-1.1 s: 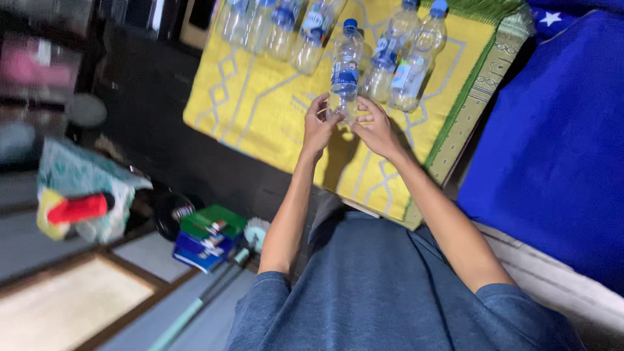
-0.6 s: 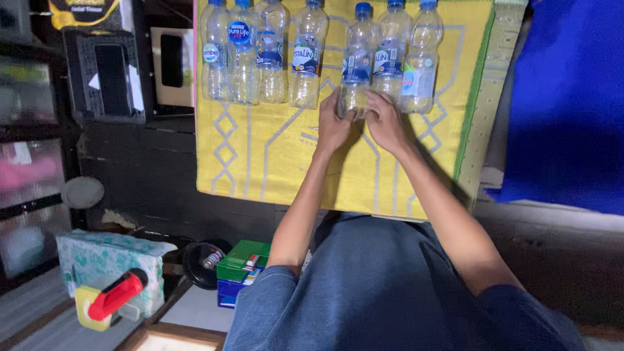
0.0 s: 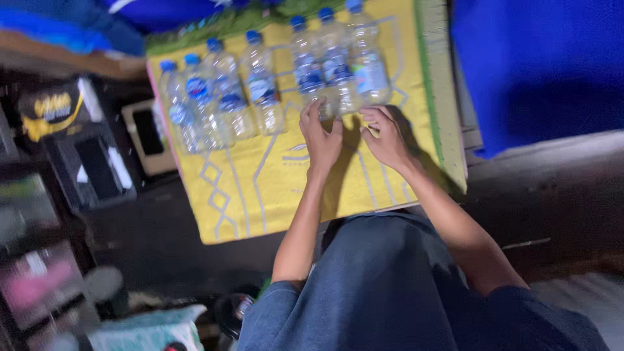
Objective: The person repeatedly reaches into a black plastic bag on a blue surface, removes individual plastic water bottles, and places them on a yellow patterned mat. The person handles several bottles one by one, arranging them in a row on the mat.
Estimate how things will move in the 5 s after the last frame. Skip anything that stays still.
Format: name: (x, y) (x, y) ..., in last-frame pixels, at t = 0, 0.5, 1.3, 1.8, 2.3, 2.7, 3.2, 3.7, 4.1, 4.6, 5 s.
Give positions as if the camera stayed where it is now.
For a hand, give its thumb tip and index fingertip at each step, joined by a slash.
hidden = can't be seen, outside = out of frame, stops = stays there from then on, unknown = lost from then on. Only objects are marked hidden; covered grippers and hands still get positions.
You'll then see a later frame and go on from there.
left hand: (337, 120)/(323, 100) (464, 147)/(465, 122) outside outside outside outside outside outside outside outside outside
right hand: (364, 129)/(362, 111) (474, 155)/(476, 140) outside outside outside outside outside outside outside outside outside

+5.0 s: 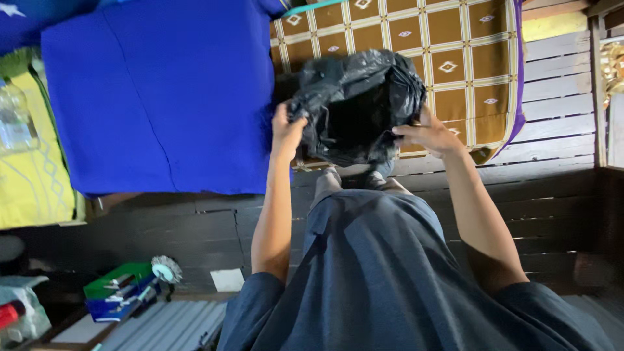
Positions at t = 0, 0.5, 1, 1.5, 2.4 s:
left hand: (305, 118)/(297, 101) (278, 115)/(289, 107) (301, 116)/(296, 107) (326, 116)/(337, 106) (313, 141)/(326, 96)
right hand: (401, 132)/(406, 100) (432, 102)/(424, 100) (432, 86)/(424, 84) (370, 121)/(361, 95) (381, 144)/(356, 95)

